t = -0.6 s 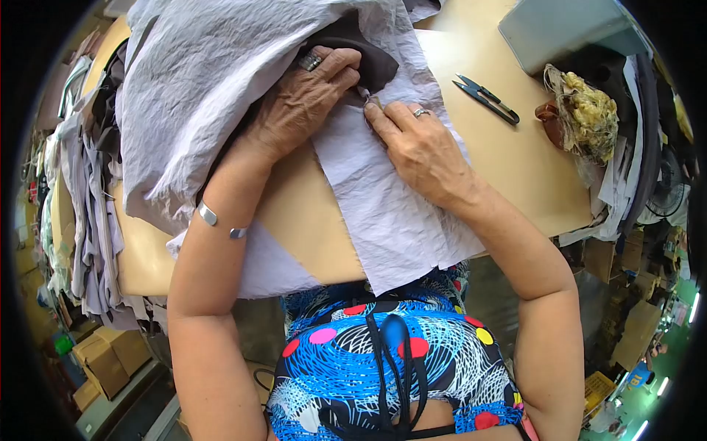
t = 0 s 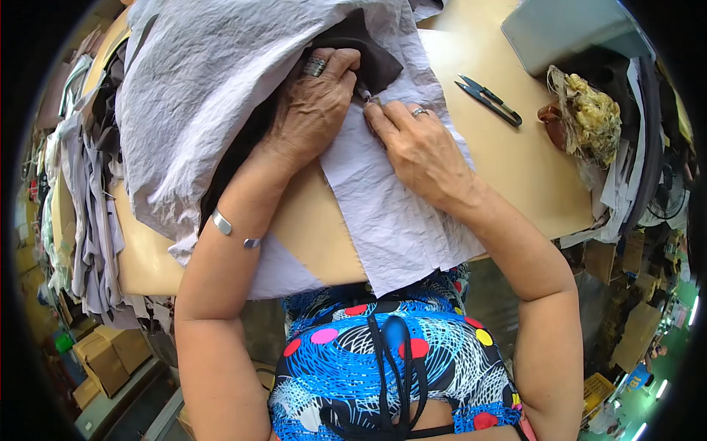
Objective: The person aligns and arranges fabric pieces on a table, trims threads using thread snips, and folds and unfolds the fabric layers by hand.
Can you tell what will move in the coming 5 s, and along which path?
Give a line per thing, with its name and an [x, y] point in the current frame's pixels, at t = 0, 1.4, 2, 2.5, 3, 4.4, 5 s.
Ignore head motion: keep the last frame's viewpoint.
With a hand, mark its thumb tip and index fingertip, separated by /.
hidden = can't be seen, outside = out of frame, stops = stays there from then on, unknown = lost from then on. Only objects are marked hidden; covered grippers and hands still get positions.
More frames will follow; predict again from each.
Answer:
lavender zippered fabric piece with dark lining: [296, 105] [293, 105] [293, 106] [294, 101] [250, 117] [179, 135] [281, 106]
left hand: [345, 89]/[349, 77] [343, 91]/[343, 83] [369, 96]/[341, 86] [368, 86]/[356, 75] [339, 206]/[355, 161] [53, 276]/[50, 241] [273, 252]/[265, 192]
right hand: [389, 140]/[375, 106] [407, 133]/[384, 104] [407, 157]/[390, 138] [421, 274]/[412, 255] [472, 152]/[466, 160] [576, 34]/outside [395, 154]/[367, 118]

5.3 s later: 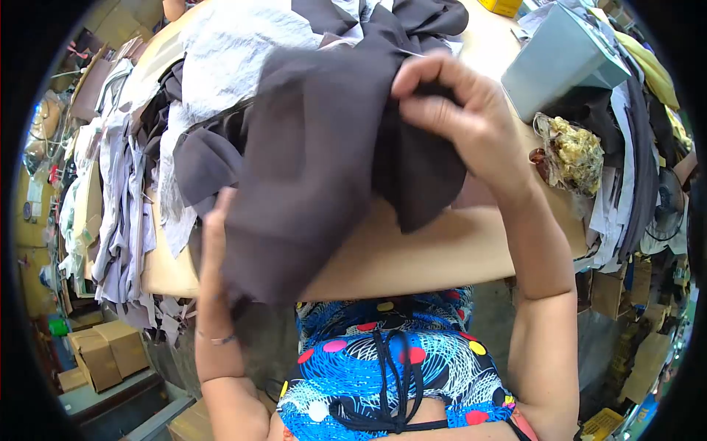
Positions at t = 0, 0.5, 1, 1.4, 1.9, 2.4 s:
lavender zippered fabric piece with dark lining: [315, 138] [298, 96] [304, 115] [294, 116] [294, 103] [270, 100]
left hand: [240, 211]/[242, 193] [187, 52]/[178, 27] [280, 199]/[286, 168] [255, 97]/[256, 85] [248, 115]/[255, 98] [174, 107]/[182, 78]
right hand: [402, 125]/[383, 76] [386, 17]/outside [355, 187]/[321, 142] [357, 136]/[346, 115] [337, 35]/[324, 25] [391, 50]/[370, 5]

